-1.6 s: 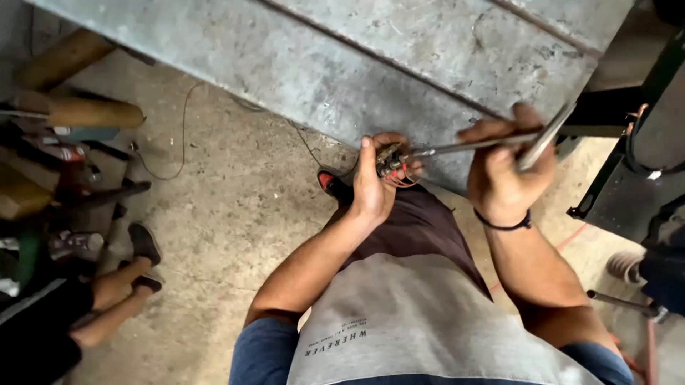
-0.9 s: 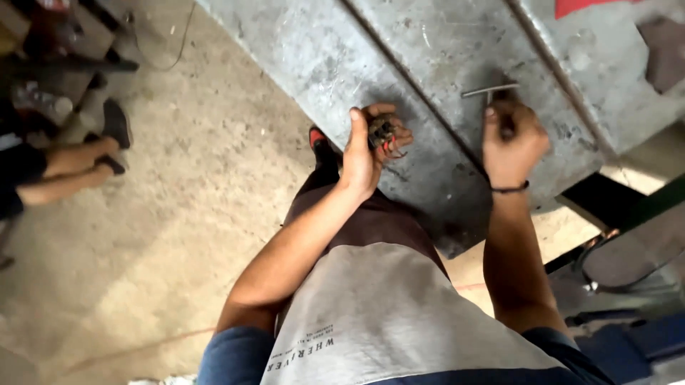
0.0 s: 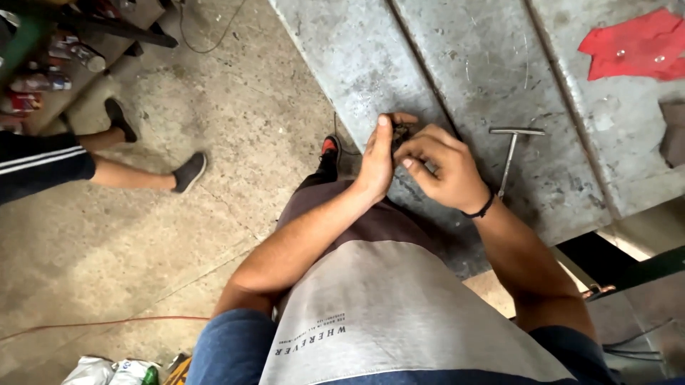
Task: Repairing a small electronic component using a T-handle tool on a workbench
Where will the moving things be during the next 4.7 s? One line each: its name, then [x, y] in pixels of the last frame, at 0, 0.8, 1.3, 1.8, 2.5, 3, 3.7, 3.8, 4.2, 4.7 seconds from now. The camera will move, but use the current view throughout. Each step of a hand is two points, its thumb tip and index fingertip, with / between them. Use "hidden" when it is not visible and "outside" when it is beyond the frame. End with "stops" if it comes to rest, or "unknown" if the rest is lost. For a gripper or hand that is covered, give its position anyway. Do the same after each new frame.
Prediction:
small black electronic component with red terminals: [399, 135] [406, 146] [405, 150] [411, 157] [412, 152] [429, 147] [422, 133] [423, 132] stops
left hand: [380, 118]/[413, 119] [389, 124]/[422, 129] [388, 123]/[423, 127] [398, 124]/[431, 131] [401, 128]/[431, 140] [416, 111]/[442, 135] [423, 101]/[437, 135] [424, 101]/[438, 133] [424, 102]/[439, 127] [425, 99]/[442, 122]
right hand: [398, 157]/[396, 152] [405, 160]/[412, 149] [405, 166]/[411, 145] [415, 163]/[412, 143] [413, 167]/[407, 162] [459, 161]/[461, 157] [400, 133]/[415, 133] [401, 133]/[415, 134] [405, 142]/[418, 142] [414, 144]/[428, 144]

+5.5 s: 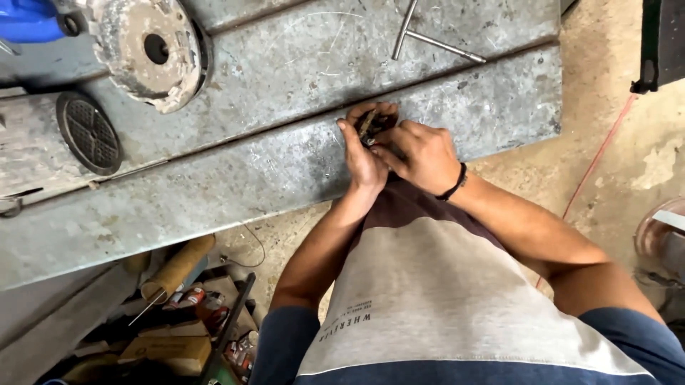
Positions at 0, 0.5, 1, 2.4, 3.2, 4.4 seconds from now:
small black electronic component with red terminals: [374, 125] [372, 129] [371, 131] [367, 142] [373, 149] [376, 146]
left hand: [339, 124]/[371, 107] [338, 127]/[367, 110] [339, 126]/[368, 110] [340, 122]/[366, 117] [361, 125]/[379, 124] [353, 126]/[391, 127]
right hand: [375, 149]/[380, 139] [380, 152]/[385, 142] [377, 150]/[382, 144] [397, 141]/[379, 132] [377, 162]/[377, 157] [371, 170]/[372, 165]

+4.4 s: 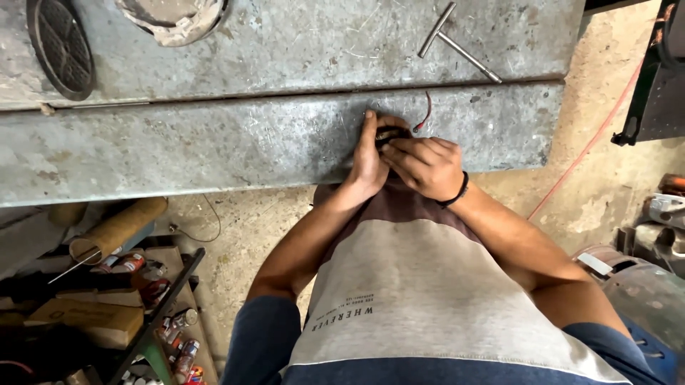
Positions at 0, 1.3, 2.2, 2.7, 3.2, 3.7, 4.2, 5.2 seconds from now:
metal T-handle wrench: [459, 49] [459, 49] [459, 49] [459, 49] [459, 49] [459, 49] [459, 49] [514, 155]
small black electronic component with red terminals: [391, 137] [372, 152] [390, 139] [398, 143] [395, 145] [359, 126] [363, 129] [392, 148]
left hand: [368, 113]/[405, 122] [344, 123]/[387, 130] [352, 126]/[401, 123] [361, 132]/[405, 122] [357, 135]/[403, 126] [330, 109]/[358, 108] [340, 103]/[372, 113] [380, 125]/[403, 126]
right hand: [388, 159]/[389, 154] [390, 146]/[393, 138] [394, 162]/[394, 153] [396, 172]/[415, 164] [399, 182]/[398, 164] [413, 174]/[429, 176] [425, 77]/[436, 73] [627, 201]/[531, 159]

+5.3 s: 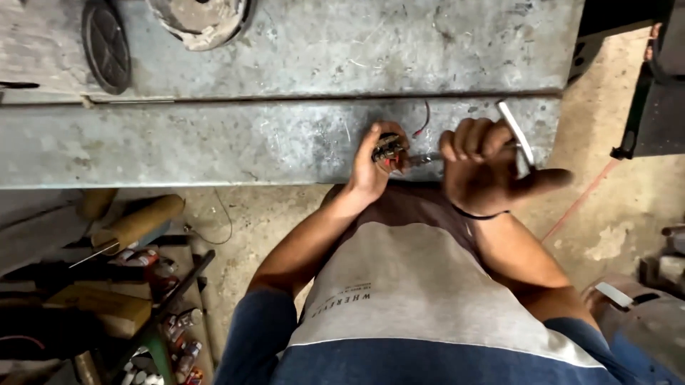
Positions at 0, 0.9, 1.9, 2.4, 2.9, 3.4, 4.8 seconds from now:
metal T-handle wrench: [476, 150] [454, 116] [432, 173] [416, 129] [421, 130] [404, 134] [414, 121]
small black electronic component with red terminals: [387, 150] [386, 138] [373, 139] [355, 151] [371, 147] [365, 146] [367, 141]
left hand: [374, 125]/[401, 130] [364, 122]/[391, 119] [358, 107]/[390, 126] [334, 132]/[365, 135] [345, 127]/[380, 130] [339, 126]/[375, 126] [339, 121]/[370, 119]
right hand: [564, 184]/[487, 160] [507, 118]/[462, 108] [471, 199]/[446, 168] [407, 173]/[417, 137] [412, 134]/[399, 129] [389, 146]/[391, 124] [394, 133]/[401, 132]

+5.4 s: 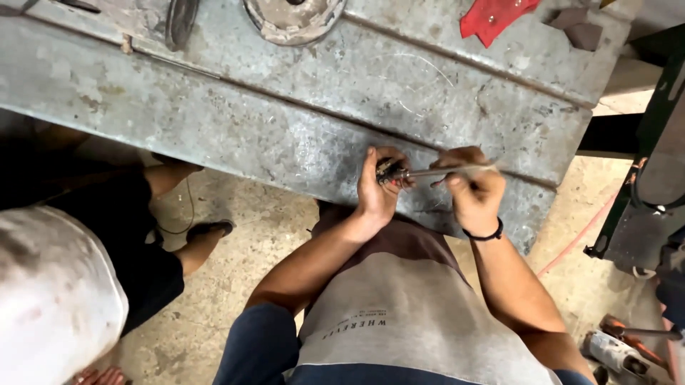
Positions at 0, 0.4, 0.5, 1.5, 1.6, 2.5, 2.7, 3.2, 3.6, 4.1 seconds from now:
metal T-handle wrench: [444, 170] [449, 172] [450, 175] [450, 145] [433, 148] [395, 134] [422, 140] [467, 169] [501, 157] [479, 157]
small black electronic component with red terminals: [390, 171] [387, 174] [388, 175] [400, 163] [390, 162] [364, 144] [382, 148] [410, 175] [407, 173] [407, 179]
left hand: [367, 148]/[397, 154] [368, 151]/[396, 156] [372, 152]/[400, 157] [384, 134]/[407, 142] [371, 133]/[395, 139] [348, 118]/[368, 127] [366, 121]/[389, 132] [400, 160]/[413, 159] [391, 154]/[414, 157] [389, 154]/[416, 161]
right hand: [449, 176]/[443, 162] [439, 175]/[444, 159] [449, 179]/[466, 134] [456, 144]/[452, 126] [436, 143]/[438, 132] [397, 130]/[403, 109] [425, 147]/[440, 109] [460, 177]/[468, 150] [509, 158]/[505, 149] [479, 143]/[478, 134]

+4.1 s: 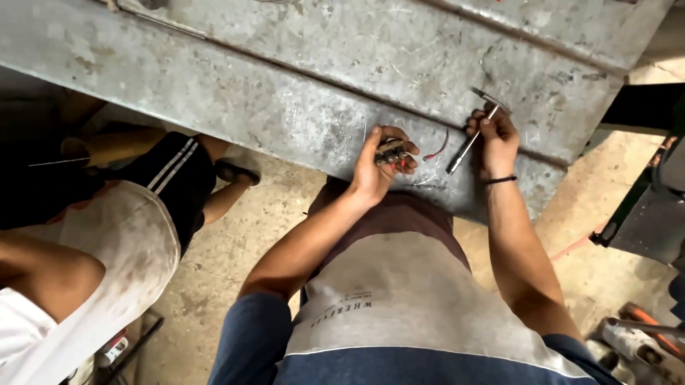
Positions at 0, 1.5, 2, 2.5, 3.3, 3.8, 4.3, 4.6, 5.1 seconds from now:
metal T-handle wrench: [477, 133] [478, 110] stops
small black electronic component with red terminals: [392, 154] [377, 160] [373, 136] [370, 127] [399, 142] [409, 142] [404, 136] [404, 140] [393, 154]
left hand: [374, 127]/[403, 136] [365, 135]/[387, 141] [357, 107]/[381, 118] [352, 103]/[368, 109] [393, 111]/[408, 127] [402, 109]/[413, 120] [390, 105]/[402, 116] [396, 114]/[406, 122] [391, 129]/[407, 139]
right hand: [482, 117]/[482, 107] [385, 169]/[383, 160] [407, 142]/[403, 122] [378, 139]/[368, 120] [394, 154]/[392, 145] [408, 153]/[409, 137] [403, 145]/[402, 134] [381, 153]/[391, 143] [393, 172]/[401, 158]

